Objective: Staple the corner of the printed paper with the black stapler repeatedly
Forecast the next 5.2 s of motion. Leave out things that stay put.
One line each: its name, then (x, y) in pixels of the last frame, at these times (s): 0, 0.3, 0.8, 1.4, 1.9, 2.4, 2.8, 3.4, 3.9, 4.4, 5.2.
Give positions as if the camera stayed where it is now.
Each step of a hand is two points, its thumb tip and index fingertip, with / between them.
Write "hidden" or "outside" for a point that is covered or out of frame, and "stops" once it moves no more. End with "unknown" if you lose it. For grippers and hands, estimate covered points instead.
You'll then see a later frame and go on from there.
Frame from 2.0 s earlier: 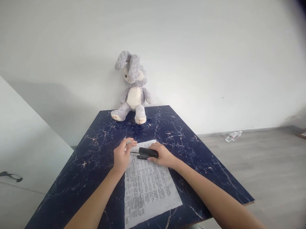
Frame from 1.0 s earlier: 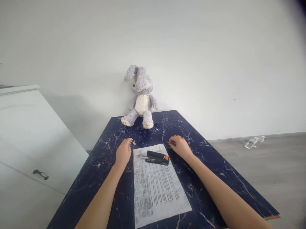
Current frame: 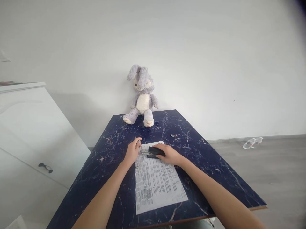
black stapler: (156, 152) (157, 150) (158, 149) (158, 149) (158, 149) (158, 149) (158, 149) (159, 149) (159, 150) (157, 154) (177, 157)
strip of staples: (141, 141) (143, 141) (143, 142) (144, 144) (146, 145) (146, 150) (146, 148) (146, 149) hidden hidden hidden
left hand: (140, 141)/(142, 139) (142, 142)/(145, 141) (144, 143)/(145, 140) (145, 144)/(147, 142) (146, 146)/(147, 145) (150, 151)/(151, 149) (150, 150)/(151, 148) (150, 152)/(151, 149) (147, 152)/(150, 148) (150, 156)/(151, 147) (125, 135)/(129, 137)
right hand: (158, 156)/(152, 148) (159, 153)/(155, 145) (159, 153)/(155, 145) (160, 153)/(155, 145) (160, 153)/(155, 145) (160, 153)/(155, 145) (159, 153)/(155, 145) (160, 153)/(155, 145) (160, 153)/(156, 145) (156, 158)/(151, 150) (184, 134)/(178, 134)

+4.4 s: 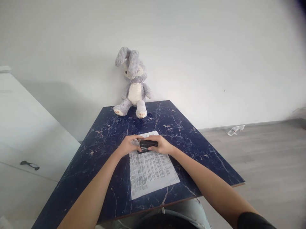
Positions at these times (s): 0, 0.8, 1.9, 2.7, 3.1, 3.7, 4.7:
black stapler: (148, 146) (169, 147) (169, 147) (169, 147) (169, 147) (153, 144) (150, 144)
left hand: (142, 148)/(143, 139) (115, 128)/(119, 129) (97, 128)/(100, 137) (73, 137)/(80, 144) (125, 130)/(127, 131) (133, 132)/(137, 133) (129, 129)/(138, 134)
right hand: (148, 149)/(143, 142) (176, 125)/(170, 125) (161, 131)/(158, 126) (126, 133)/(125, 126) (152, 129)/(151, 124) (160, 142)/(153, 139) (156, 149)/(148, 141)

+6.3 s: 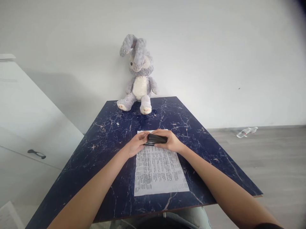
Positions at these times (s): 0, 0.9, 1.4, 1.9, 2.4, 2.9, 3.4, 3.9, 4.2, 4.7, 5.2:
black stapler: (156, 139) (176, 130) (172, 138) (169, 139) (167, 139) (176, 132) (148, 144) (153, 146) (152, 146) (148, 134) (154, 130)
printed paper: (159, 162) (153, 163) (154, 163) (153, 163) (154, 163) (153, 162) (150, 165) stops
left hand: (149, 138)/(151, 135) (144, 138)/(150, 132) (145, 136)/(151, 132) (146, 137)/(153, 134) (145, 136)/(152, 134) (143, 137)/(150, 131) (142, 130)/(145, 131) (131, 127)/(137, 128) (131, 127)/(137, 127) (136, 127)/(142, 128) (142, 132)/(142, 129)
right hand: (155, 146)/(151, 138) (179, 136)/(170, 129) (175, 141)/(166, 131) (172, 142)/(166, 137) (168, 142)/(166, 138) (179, 136)/(175, 128) (148, 149)/(147, 143) (164, 151)/(152, 144) (156, 153)/(150, 148) (156, 137)/(147, 135) (163, 134)/(153, 129)

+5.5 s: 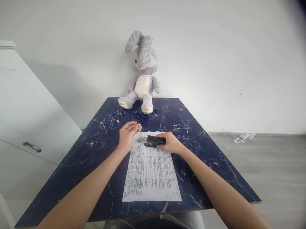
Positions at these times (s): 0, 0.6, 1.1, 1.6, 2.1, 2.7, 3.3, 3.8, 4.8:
strip of staples: (118, 121) (118, 121) (121, 123) (125, 125) (129, 128) (139, 127) (139, 128) (138, 130) (146, 137)
strip of staples: (140, 127) (162, 126) (175, 125) stops
left hand: (139, 125)/(137, 124) (143, 130)/(142, 130) (127, 127)/(125, 122) (125, 128)/(128, 127) (130, 126)/(132, 124) (139, 128)/(141, 126) (138, 128)/(139, 126) (141, 128)/(139, 130) (149, 139)/(151, 138)
right hand: (159, 146)/(155, 143) (158, 134)/(155, 129) (175, 128)/(176, 122) (175, 123)/(173, 122) (155, 146)/(147, 135) (160, 142)/(154, 132) stops

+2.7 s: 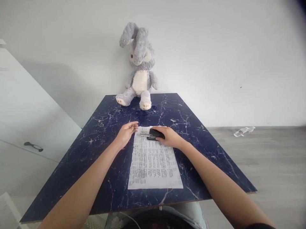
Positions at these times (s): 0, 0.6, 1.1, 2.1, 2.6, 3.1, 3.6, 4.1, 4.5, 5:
black stapler: (156, 134) (156, 135) (156, 135) (155, 135) (156, 135) (156, 136) (151, 138) (154, 141) stops
strip of staples: (136, 124) (136, 126) (135, 127) (143, 134) (143, 134) hidden hidden hidden hidden hidden
left hand: (136, 126)/(138, 123) (135, 126)/(136, 124) (138, 126)/(136, 127) (146, 136)/(148, 135) (146, 137)/(148, 136) (141, 139)/(145, 137) (144, 139)/(145, 134) (135, 125)/(138, 126) (104, 115)/(106, 124) (65, 122)/(74, 131)
right hand: (158, 138)/(151, 129) (158, 138)/(151, 130) (157, 139)/(151, 130) (157, 139)/(151, 130) (158, 139)/(151, 130) (157, 139)/(151, 131) (152, 142)/(145, 135) (186, 124)/(180, 122) (154, 128)/(151, 121) (116, 130)/(115, 122)

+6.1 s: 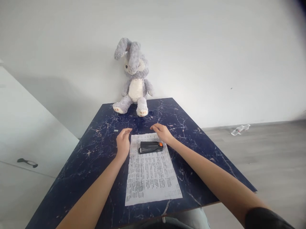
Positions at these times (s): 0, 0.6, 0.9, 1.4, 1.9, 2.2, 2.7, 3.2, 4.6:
black stapler: (151, 147) (150, 147) (148, 142) (150, 132) (150, 144) (152, 141) (145, 149) (144, 151) (151, 144)
left hand: (129, 133)/(133, 131) (126, 129)/(135, 133) (125, 128)/(133, 129) (134, 130)/(135, 131) (135, 131)/(136, 126) (133, 130)/(136, 132) (132, 131)/(136, 135) (131, 132)/(136, 135) (120, 129)/(123, 126)
right hand: (153, 127)/(150, 129) (150, 135)/(147, 138) (152, 145)/(143, 141) (156, 135)/(148, 130) (152, 148)/(150, 145) (152, 145)/(150, 141) (145, 154)/(143, 149) (144, 155)/(141, 150) (164, 127)/(164, 126)

